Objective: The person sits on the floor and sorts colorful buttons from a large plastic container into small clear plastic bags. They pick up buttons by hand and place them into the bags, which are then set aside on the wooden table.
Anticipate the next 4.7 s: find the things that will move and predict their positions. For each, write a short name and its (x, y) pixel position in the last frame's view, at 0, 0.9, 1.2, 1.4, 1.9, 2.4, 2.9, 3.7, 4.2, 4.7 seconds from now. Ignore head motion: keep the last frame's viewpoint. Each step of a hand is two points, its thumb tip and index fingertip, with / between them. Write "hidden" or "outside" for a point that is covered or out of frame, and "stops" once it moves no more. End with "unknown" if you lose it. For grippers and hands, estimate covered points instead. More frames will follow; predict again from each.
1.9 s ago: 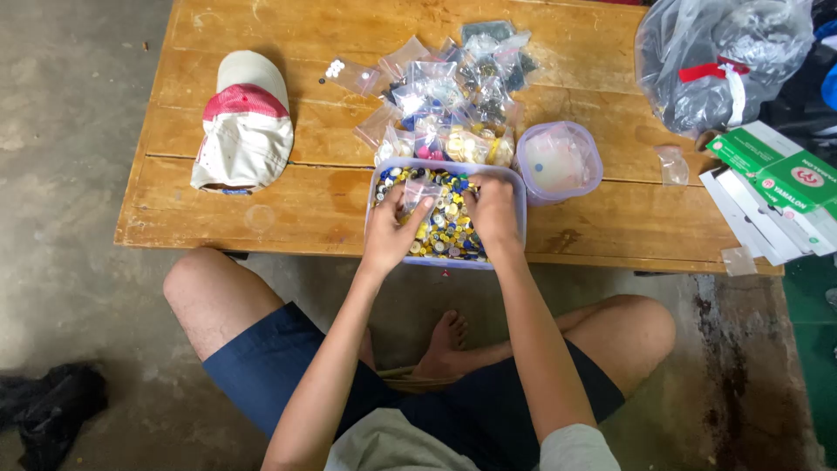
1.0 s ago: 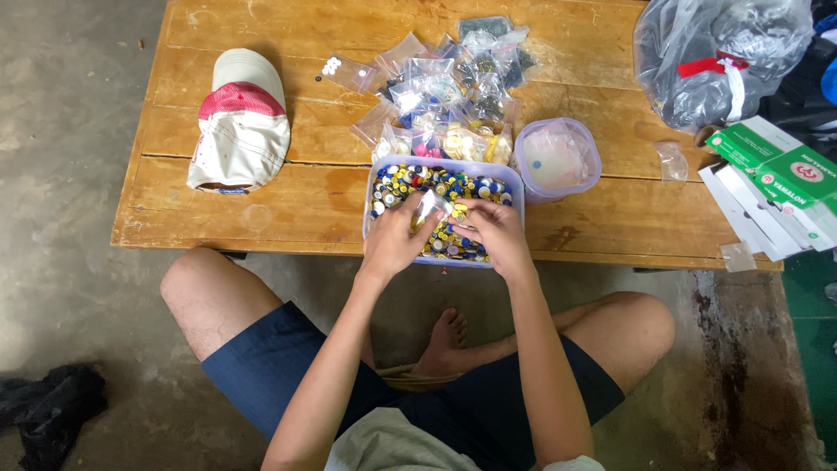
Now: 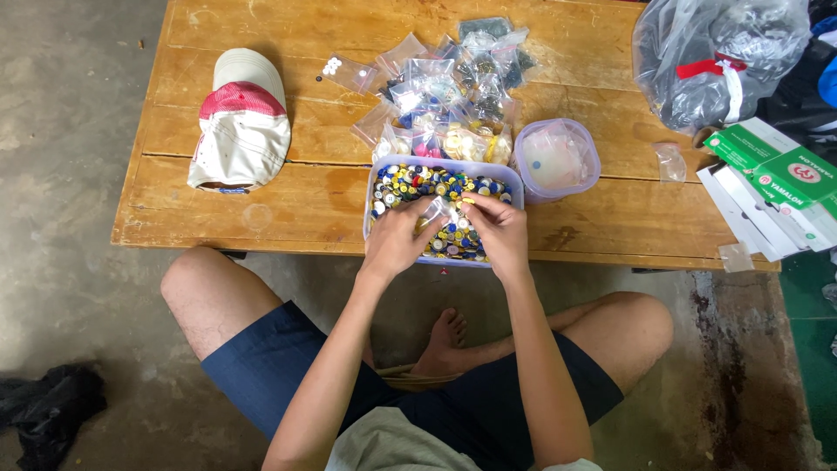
small clear zip bag of yellow buttons: (433, 213) (435, 217) (435, 218) (435, 215) (406, 194) (408, 191) (410, 194) (429, 201) (438, 214) (407, 193)
left hand: (441, 220)/(439, 210) (447, 223)/(450, 207) (447, 222)/(450, 207) (446, 216)/(445, 210) (412, 191)/(407, 195) (420, 191)/(401, 185) (421, 194)/(402, 187) (443, 214)/(424, 193) (448, 227)/(441, 207) (410, 192)/(407, 195)
right hand: (461, 205)/(463, 190) (462, 220)/(448, 198) (453, 214)/(444, 208) (463, 216)/(448, 204) (455, 224)/(443, 212) (436, 226)/(433, 218) (448, 235)/(441, 232) (466, 204)/(468, 196) (458, 207)/(455, 200) (449, 222)/(444, 215)

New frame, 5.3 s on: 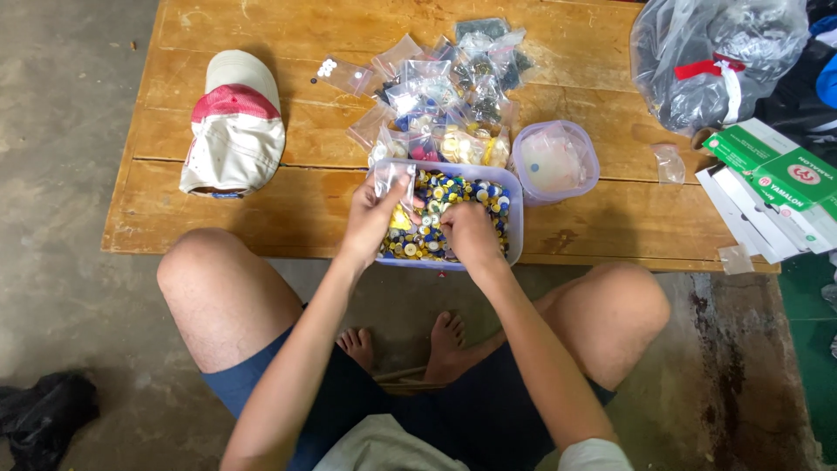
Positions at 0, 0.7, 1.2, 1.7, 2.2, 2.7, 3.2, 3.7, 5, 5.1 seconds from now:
small clear zip bag of yellow buttons: (395, 194) (421, 119) (408, 125) (409, 145) (415, 163) (415, 153) (414, 153) (415, 149) (423, 163) (423, 163)
left hand: (409, 174)/(412, 181) (403, 73)/(422, 92) (382, 88)/(419, 96) (393, 108)/(418, 120) (416, 151)/(423, 155) (433, 156)/(433, 151) (427, 152)/(430, 158) (425, 139)/(435, 156) (443, 174)/(441, 147) (442, 174)/(440, 146)
right hand: (443, 227)/(442, 221) (448, 194)/(440, 190) (456, 182)/(446, 180) (452, 205)/(454, 194) (458, 193)/(452, 185) (452, 182)/(444, 177) (451, 200)/(452, 188) (448, 179)/(446, 169) (454, 157)/(439, 139) (453, 155)/(440, 139)

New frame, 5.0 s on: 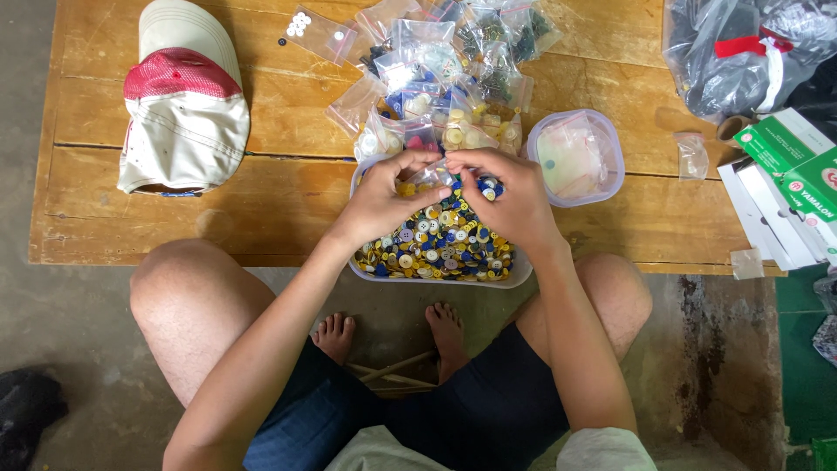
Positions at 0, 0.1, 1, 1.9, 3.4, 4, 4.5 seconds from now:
small clear zip bag of yellow buttons: (424, 177) (424, 177) (393, 152) (393, 152) (395, 148) (408, 156) (412, 159)
pinch of yellow buttons: hidden hidden hidden hidden (417, 223) (429, 198) (434, 177)
left hand: (449, 194)/(445, 155) (448, 194)/(445, 155) (409, 145)/(403, 134) (413, 134)/(392, 122) (432, 147)/(402, 126) (435, 179)/(417, 139) (433, 192)/(421, 137)
right hand: (463, 173)/(447, 152) (463, 171)/(447, 153) (428, 217)/(422, 205) (424, 224)/(424, 228) (407, 234)/(401, 227) (435, 198)/(423, 180) (451, 180)/(435, 168)

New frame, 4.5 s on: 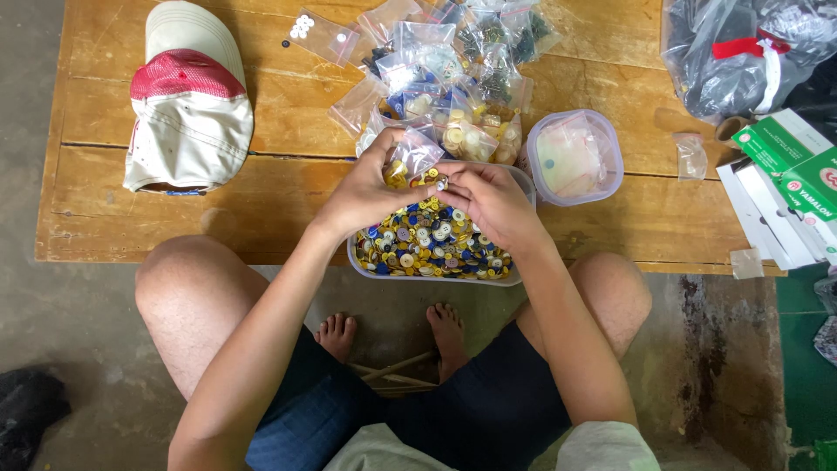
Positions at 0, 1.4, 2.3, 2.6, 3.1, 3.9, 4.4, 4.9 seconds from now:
small clear zip bag of yellow buttons: (412, 156) (407, 155) (422, 182) (422, 178) (421, 178) (424, 168) (407, 148) (376, 138)
pinch of yellow buttons: (434, 175) (434, 174) (458, 168) (452, 173) (452, 171) hidden hidden hidden
left hand: (432, 188)/(420, 134) (426, 183)/(418, 136) (440, 204)/(434, 176) (440, 198)/(439, 179) (439, 190)/(438, 176) (435, 176)/(437, 162) (412, 138)/(423, 133) (381, 113)/(382, 104)
right hand: (450, 178)/(435, 166) (441, 185)/(434, 166) (464, 166)/(458, 148) (459, 176)/(452, 159) (463, 181)/(446, 159) (466, 164)/(454, 151) (449, 182)/(435, 173) (385, 228)/(380, 190)

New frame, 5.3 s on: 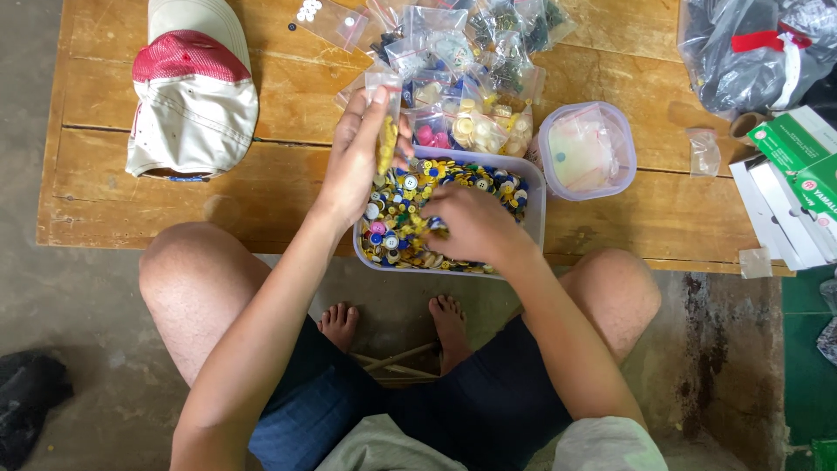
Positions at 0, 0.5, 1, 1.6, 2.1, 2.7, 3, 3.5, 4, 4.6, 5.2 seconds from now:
small clear zip bag of yellow buttons: (385, 126) (388, 127) (394, 131) (401, 135) (402, 138) (407, 142) (407, 142) (422, 147) (428, 159) (432, 169) (433, 169)
left hand: (381, 95)/(398, 99) (379, 94)/(413, 92) (382, 96)/(416, 107) (395, 103)/(421, 120) (398, 105)/(423, 122) (406, 109)/(426, 129) (406, 111)/(427, 130) (446, 142)/(442, 145) (451, 167)/(447, 146) (449, 184)/(449, 153) (451, 182)/(451, 151)
right hand: (422, 237)/(422, 220) (429, 213)/(416, 211) (449, 195)/(443, 191) (447, 187)/(438, 182) (440, 187)/(429, 179) (438, 212)/(431, 204) (434, 217)/(426, 211) (460, 169)/(452, 158) (465, 168)/(461, 151) (461, 164)/(451, 149) (469, 160)/(450, 150)

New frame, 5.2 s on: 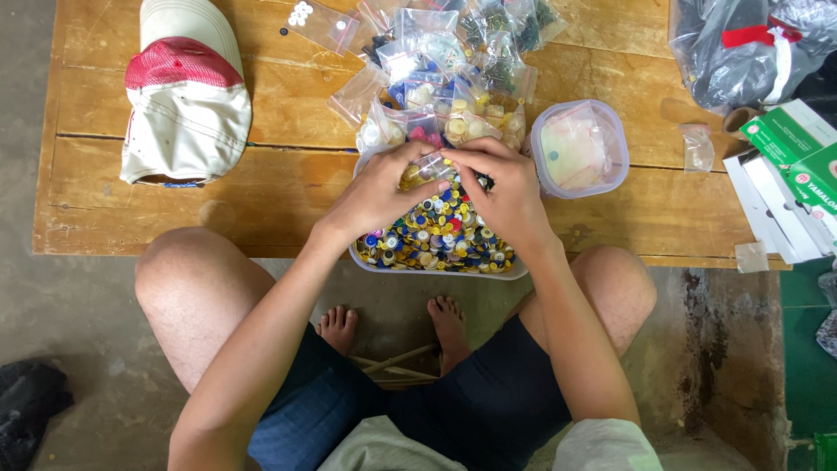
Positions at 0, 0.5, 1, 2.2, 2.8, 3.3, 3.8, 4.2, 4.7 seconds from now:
small clear zip bag of yellow buttons: (425, 170) (426, 169) (429, 169) (442, 177) (429, 155) (399, 143) (407, 150) stops
pinch of yellow buttons: (447, 162) (450, 159) (451, 158) (456, 148) (489, 130) hidden hidden hidden hidden
left hand: (444, 183)/(443, 152) (445, 181)/(444, 151) (446, 179)/(447, 155) (468, 186)/(471, 167) (446, 158)/(453, 141) (385, 104)/(414, 120) (418, 125)/(428, 130) (411, 130)/(416, 130) (419, 131)/(422, 129)
right hand: (461, 160)/(441, 151) (462, 158)/(442, 148) (464, 156)/(447, 153) (459, 153)/(462, 136) (494, 133)/(493, 117) (443, 208)/(433, 204) (439, 215)/(442, 203) (441, 209)/(441, 216) (450, 180)/(446, 167)

